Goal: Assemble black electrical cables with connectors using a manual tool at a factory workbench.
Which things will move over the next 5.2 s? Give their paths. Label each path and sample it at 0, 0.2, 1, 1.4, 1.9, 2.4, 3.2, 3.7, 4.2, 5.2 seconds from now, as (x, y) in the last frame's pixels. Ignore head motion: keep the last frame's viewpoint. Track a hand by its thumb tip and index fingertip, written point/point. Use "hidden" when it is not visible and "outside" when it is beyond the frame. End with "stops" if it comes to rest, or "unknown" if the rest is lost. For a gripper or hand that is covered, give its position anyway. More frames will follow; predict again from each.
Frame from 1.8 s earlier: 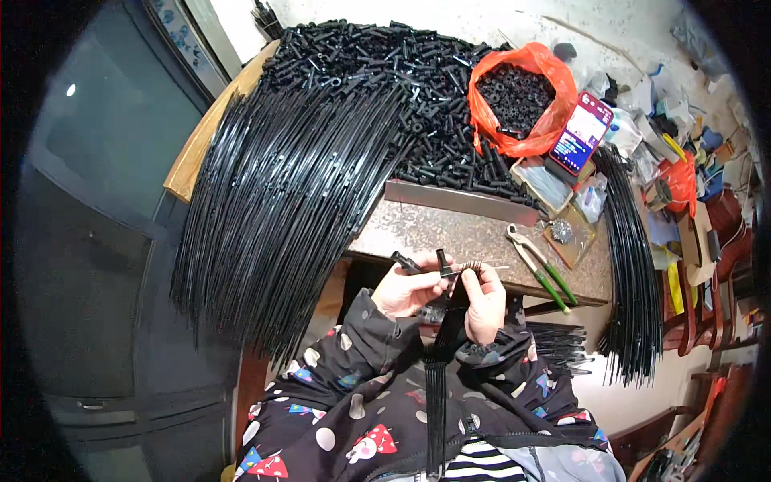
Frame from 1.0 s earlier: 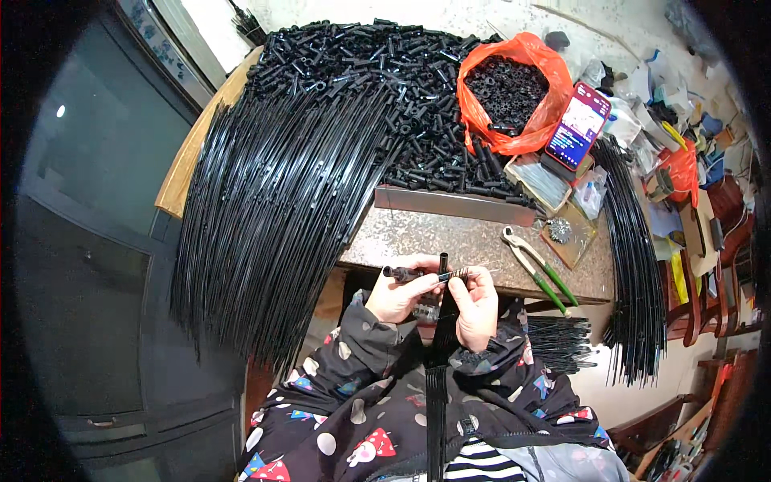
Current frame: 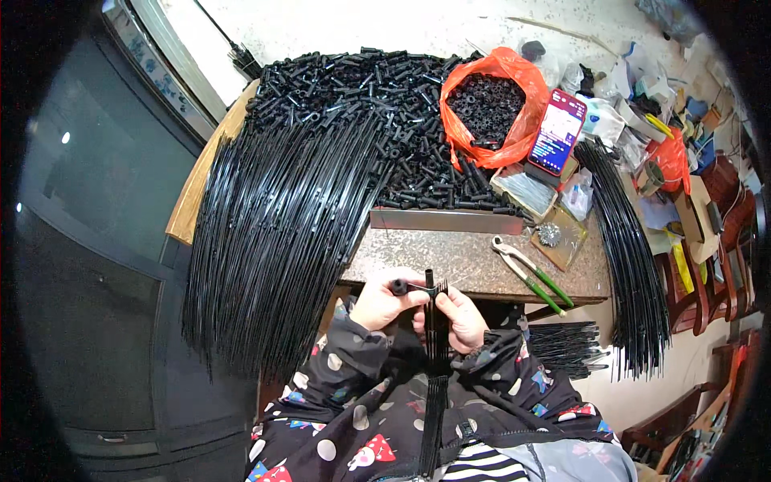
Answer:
bundle of thin black rods: (436, 368) (436, 376) (442, 371) (440, 371) (449, 381) (427, 384) (428, 383) (431, 377) (449, 390) (426, 342)
black tubular connector: (400, 287) (397, 294) (435, 266) (438, 267) (436, 285) (442, 294) (449, 292) (460, 292) (452, 340) (430, 314)
slim black plastic clip: (430, 281) (427, 299) hidden hidden hidden hidden hidden hidden hidden hidden
left hand: (432, 311)/(436, 299) (426, 324)/(427, 314) (448, 280)/(454, 266) (445, 287)/(457, 265) (452, 297)/(451, 295) (445, 335)/(447, 304) (452, 334)/(452, 312) (452, 328)/(458, 309) (441, 354)/(445, 349) (434, 357)/(443, 331)
right hand: (448, 309)/(432, 305) (447, 321)/(428, 319) (454, 315)/(449, 317) (453, 310)/(448, 311) (454, 324)/(455, 329) (456, 328)/(447, 321) (460, 329)/(451, 321) (469, 331)/(457, 319) (461, 370)/(445, 363) (445, 354)/(451, 336)

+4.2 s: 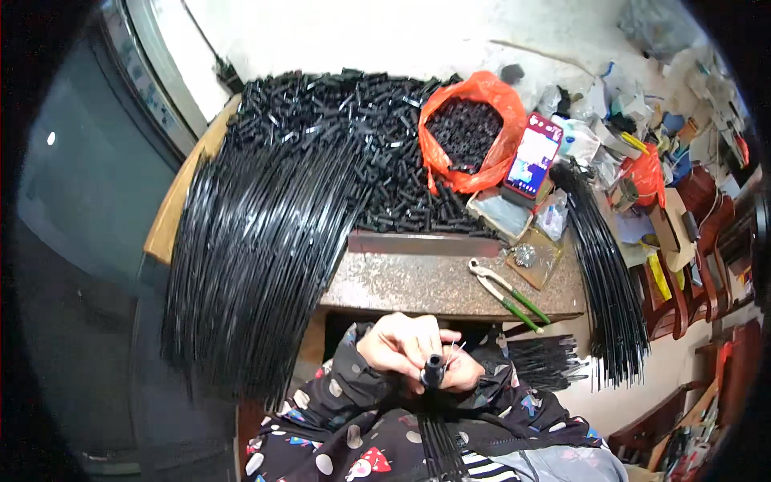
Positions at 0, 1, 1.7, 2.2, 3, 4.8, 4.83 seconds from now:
bundle of thin black rods: (434, 416) (409, 372) (417, 314) (423, 297) (359, 324) (361, 339) (356, 338)
green-handled pincers: (506, 293) (506, 293) (506, 293) (506, 293) (470, 325) (462, 326) (462, 344)
black tubular connector: (434, 369) (411, 345) (413, 287) (417, 273) (358, 296) (377, 302) (369, 301)
left hand: (424, 383)/(427, 378) (417, 385)/(425, 360) (444, 328)/(444, 320) (449, 320)/(452, 307) (432, 388)/(387, 272) (432, 402)/(408, 337) (426, 401)/(402, 337)
right hand: (444, 396)/(428, 390) (428, 382)/(432, 365) (436, 330)/(448, 312) (450, 330)/(460, 323) (505, 409)/(509, 397) (478, 400)/(475, 373) (472, 407)/(465, 382)

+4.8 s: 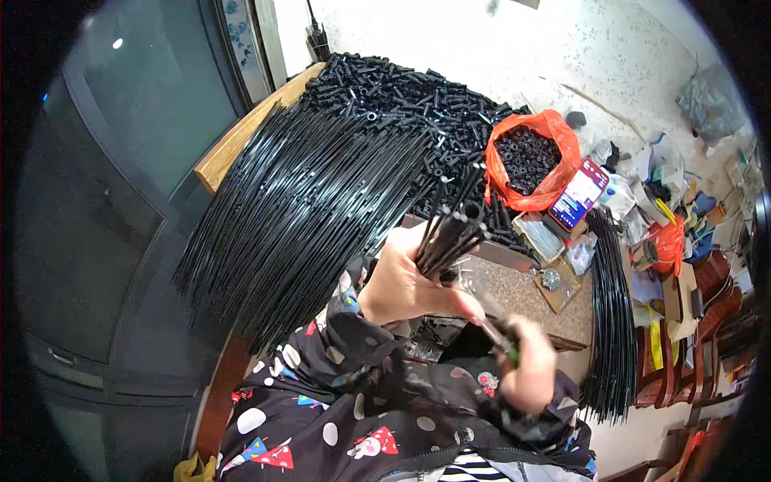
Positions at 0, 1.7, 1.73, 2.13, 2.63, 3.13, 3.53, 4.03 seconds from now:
bundle of thin black rods: (442, 253) (415, 262) (420, 260) (417, 214) (431, 250) (466, 243) (441, 221) (442, 260)
green-handled pincers: (492, 325) (467, 335) (468, 333) (490, 290) (510, 301) (475, 340) (471, 333) (478, 351)
black tubular connector: (467, 221) (425, 242) (430, 241) (425, 203) (445, 231) (483, 230) (455, 213) (458, 247)
slim black plastic clip: hidden (409, 198) (414, 197) (404, 151) (447, 180) (476, 186) hidden hidden
left hand: (485, 332)/(484, 261) (487, 299)/(477, 274) (487, 297)/(477, 274) (465, 251)/(458, 238) (463, 286)/(459, 274) (492, 278)/(493, 263) (489, 253)/(483, 256) (492, 341)/(488, 277)
right hand: (499, 373)/(503, 344) (476, 374)/(475, 363) (477, 375)/(475, 361) (513, 363)/(518, 325) (555, 354)/(559, 345) (492, 395)/(478, 382) (501, 393)/(492, 391) (490, 407)/(462, 399)

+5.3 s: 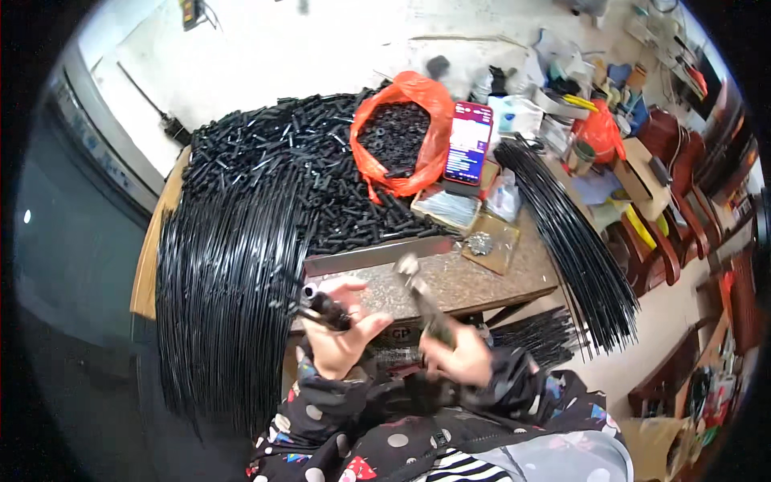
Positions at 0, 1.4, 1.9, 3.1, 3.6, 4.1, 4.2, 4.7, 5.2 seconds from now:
bundle of thin black rods: (316, 313) (395, 340) (394, 356) (335, 350) (307, 368) (319, 346) (306, 354) (282, 379) (497, 339)
green-handled pincers: (426, 304) (473, 262) (482, 300) (421, 384) (412, 390) (431, 307) (450, 296) (464, 291) (458, 280)
black tubular connector: (323, 304) (409, 321) (406, 336) (346, 333) (316, 357) (324, 339) (308, 350) (127, 365) hidden
left hand: (390, 329)/(371, 300) (454, 364)/(426, 307) (442, 380)/(407, 328) (393, 366)/(373, 361) (386, 389)/(359, 373) (375, 355)/(360, 334) (357, 360)/(342, 354) (153, 385)/(176, 385) (395, 359)/(419, 366)
right hand: (433, 358)/(432, 353) (430, 346)/(443, 330) (418, 384)/(434, 369) (460, 422)/(433, 398) (440, 417)/(415, 386) (463, 355)/(462, 330) (472, 335)/(486, 317) (488, 326)/(501, 305) (652, 322)/(618, 314)

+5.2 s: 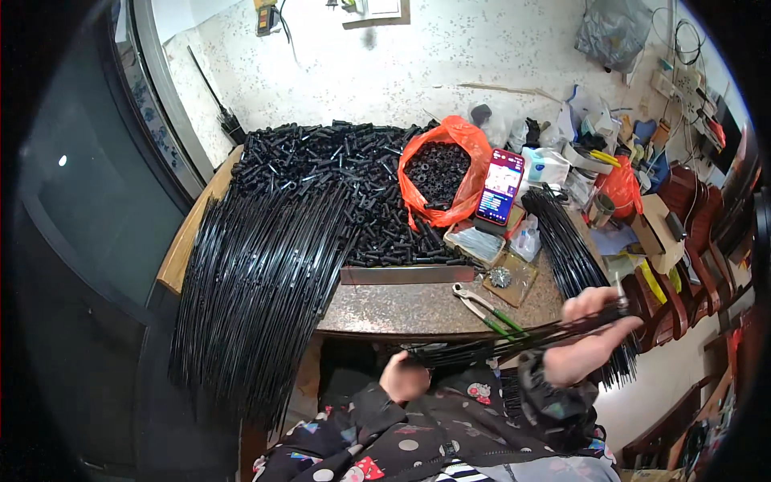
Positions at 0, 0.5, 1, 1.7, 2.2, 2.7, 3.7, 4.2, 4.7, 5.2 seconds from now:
bundle of thin black rods: (512, 342) (438, 338) (465, 288) (488, 276) (441, 328) (415, 360) (446, 319) (439, 334) (432, 354) (424, 341)
black ring connector: hidden hidden hidden (431, 181) (443, 288) (418, 322) (457, 288) (445, 304) (432, 333) (419, 319)
left hand: (412, 363)/(432, 374) (450, 330)/(457, 307) (460, 261)/(464, 260) (432, 188)/(439, 180) (442, 304)/(447, 288) (417, 337)/(425, 322) (450, 318)/(444, 309) (452, 338)/(441, 312) (429, 347)/(450, 333) (426, 344)/(437, 330)
right hand: (643, 317)/(615, 308) (469, 313)/(462, 311) (505, 267)/(500, 271) (514, 261)/(509, 259) (466, 315)/(466, 306) (442, 350)/(445, 336) (467, 311)/(465, 294) (457, 330)/(456, 314) (439, 358)/(450, 302) (455, 339)/(458, 319)

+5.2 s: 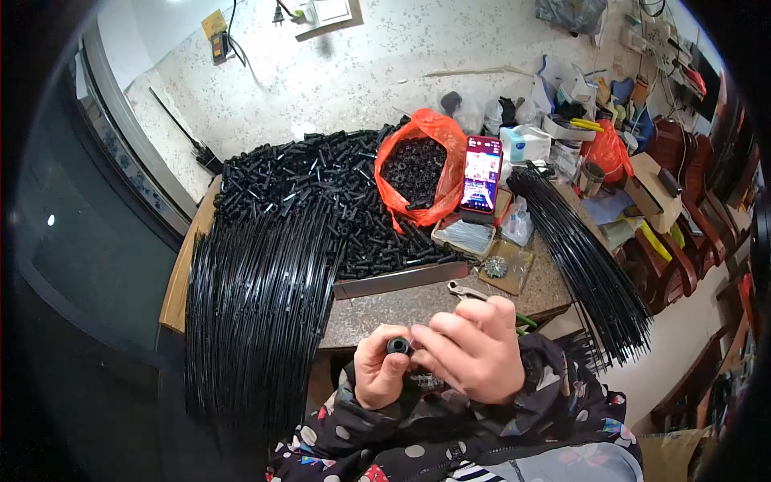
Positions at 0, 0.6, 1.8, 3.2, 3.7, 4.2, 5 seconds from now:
bundle of thin black rods: (407, 369) (400, 367) (336, 384) (368, 369) (387, 345) (386, 329) (425, 337)
green-handled pincers: (482, 300) (480, 313) (426, 360) (433, 381) (432, 372) (475, 265) (501, 237)
black ring connector: (399, 347) (390, 353) (329, 368) (363, 353) (378, 334) (380, 320) (422, 326)
left hand: (406, 375)/(421, 353) (425, 372)/(431, 358) (360, 363)/(370, 341) (417, 374)/(399, 354) (422, 338)/(412, 325) (433, 332)/(408, 299) (460, 346)/(447, 306)
right hand: (439, 361)/(437, 344) (512, 355)/(504, 331) (476, 370)/(460, 352) (462, 416)/(436, 386) (437, 413)/(432, 405) (512, 283)/(508, 271) (470, 306)/(479, 292)

